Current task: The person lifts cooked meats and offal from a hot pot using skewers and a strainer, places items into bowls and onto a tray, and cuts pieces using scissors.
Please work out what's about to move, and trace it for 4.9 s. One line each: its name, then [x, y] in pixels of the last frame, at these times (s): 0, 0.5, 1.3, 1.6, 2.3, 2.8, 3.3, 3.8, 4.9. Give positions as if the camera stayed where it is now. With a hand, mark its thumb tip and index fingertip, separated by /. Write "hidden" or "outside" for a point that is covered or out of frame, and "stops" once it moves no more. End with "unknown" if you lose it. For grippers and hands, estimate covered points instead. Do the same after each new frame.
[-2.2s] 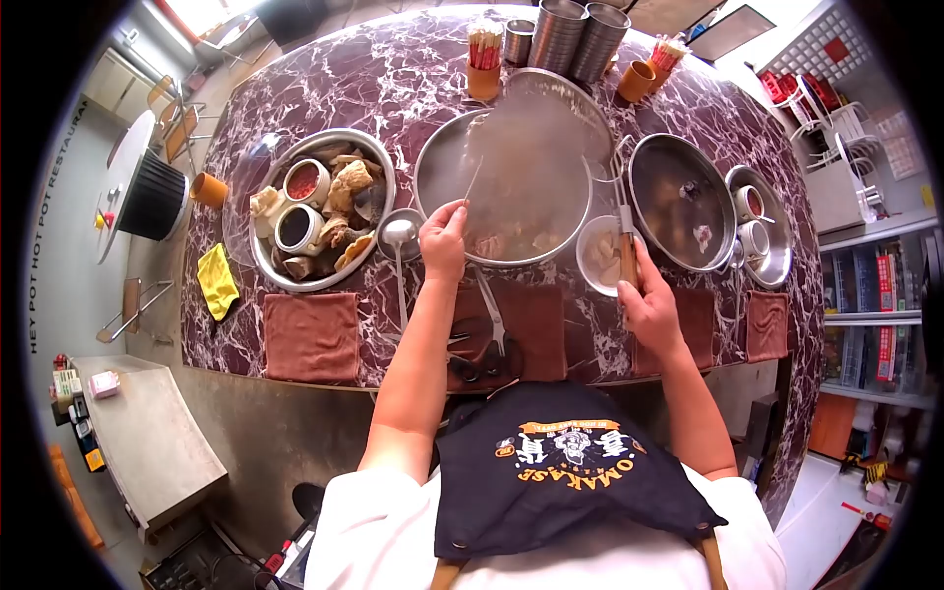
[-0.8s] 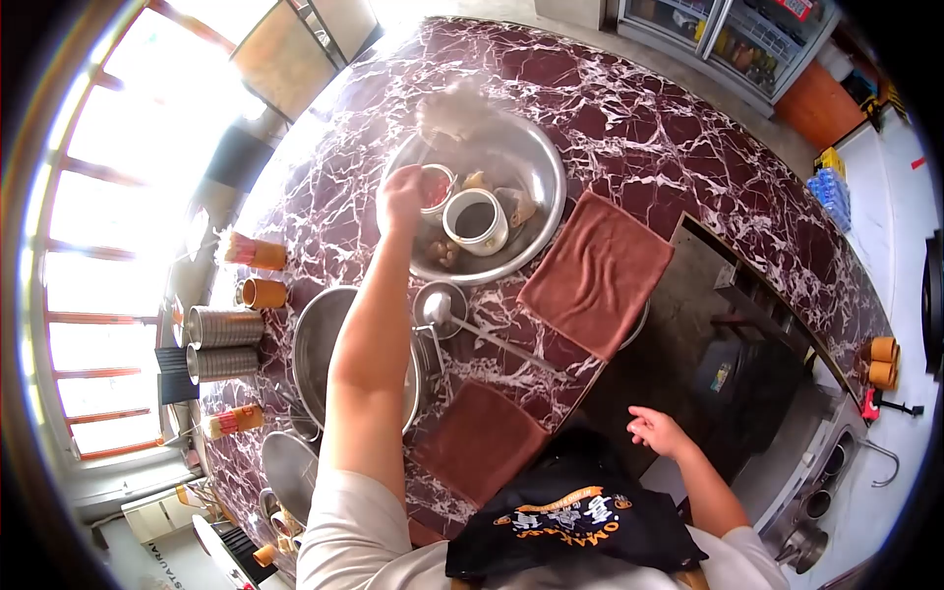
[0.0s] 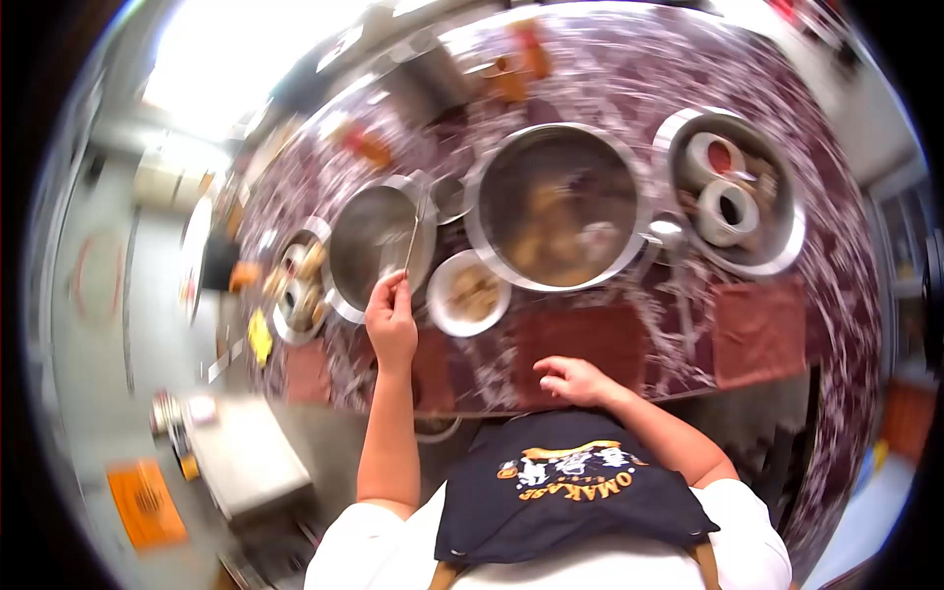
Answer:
thin metal meat hook skewer: [411, 239] [328, 365] [350, 270] [360, 237] [348, 246] [350, 320] [319, 327] hidden [360, 245]
mesh strainer with wooden handle: hidden [333, 274] [333, 250] [335, 237] [341, 250] [333, 262] [350, 238] [336, 236] [352, 230]
large flat piece of cooked offal: hidden hidden hidden [355, 232] [345, 262] [337, 288] [343, 313] hidden [360, 232]
left hand: [406, 284]/[408, 277] [331, 386]/[332, 380] [358, 257]/[363, 257] [361, 256]/[366, 253] [342, 277]/[348, 273] [338, 351]/[343, 346] [306, 349]/[311, 346] [367, 244]/[370, 244] [360, 257]/[364, 254]
right hand: [543, 382]/[536, 368] [366, 334]/[374, 297] [399, 305]/[412, 286] [400, 296]/[412, 278] [403, 285]/[401, 277] [401, 298]/[399, 290] [404, 300]/[413, 277] [394, 316]/[409, 288] [402, 306]/[416, 282]

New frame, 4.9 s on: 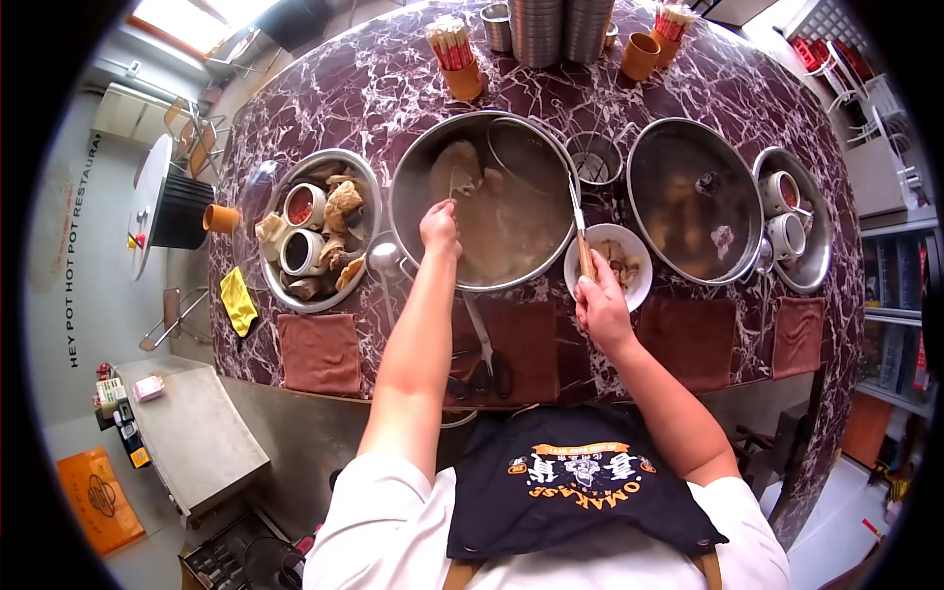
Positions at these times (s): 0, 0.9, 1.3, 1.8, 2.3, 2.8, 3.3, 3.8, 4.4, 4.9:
thin metal meat hook skewer: [451, 186] [396, 197] [407, 188] [411, 176] [416, 164] [439, 176] [441, 168] [455, 141] [743, 135] [779, 184]
mesh strainer with wooden handle: [549, 162] [508, 210] stops
long black-handled scissors: [487, 350] [485, 340] [495, 343] [575, 375] [574, 204] [514, 187] [552, 191] [571, 188] [771, 185] [818, 169]
large flat piece of cooked offal: [457, 168] [415, 176] [427, 192] [444, 173] [426, 158] [446, 175] [463, 170] [465, 142] [764, 130] [797, 162]
left hand: [449, 202]/[453, 198] [394, 229]/[401, 221] [405, 221]/[408, 217] [456, 185]/[458, 187] [414, 206]/[421, 202] [423, 219]/[433, 216] [422, 208]/[432, 207] [432, 184]/[444, 182] [723, 160]/[727, 162] [770, 203]/[771, 206]
right hand: [582, 279]/[587, 250] [482, 382]/[491, 360] [502, 373]/[507, 352] [605, 414]/[596, 385] [615, 251]/[611, 205] [530, 222]/[529, 179] [569, 225]/[567, 187] [595, 228]/[591, 191] [787, 226]/[797, 197] [839, 186]/[835, 173]

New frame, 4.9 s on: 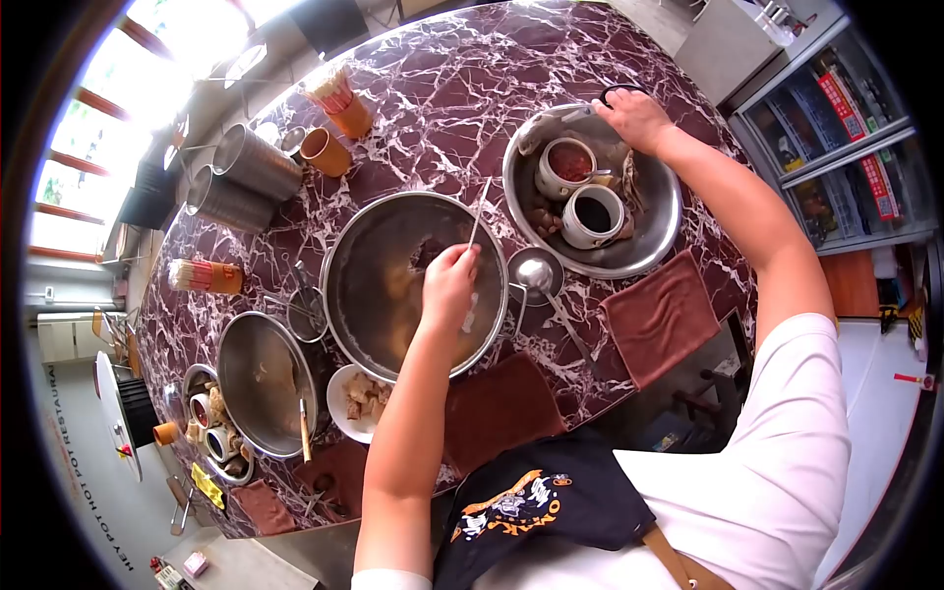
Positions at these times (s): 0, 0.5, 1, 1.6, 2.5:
thin metal meat hook skewer: [478, 214] [264, 432] [255, 408] [237, 388] [260, 409]
long black-handled scissors: [578, 114] [557, 95] [426, 252] [338, 412] [392, 453]
left hand: [470, 252]/[478, 251] [281, 462]/[283, 455] [250, 424]/[254, 417] [241, 415]/[243, 408] [268, 433]/[267, 424]
right hand: [613, 117]/[598, 104] [593, 103]/[565, 80] [478, 286]/[450, 245] [370, 448]/[357, 415] [419, 486]/[414, 458]

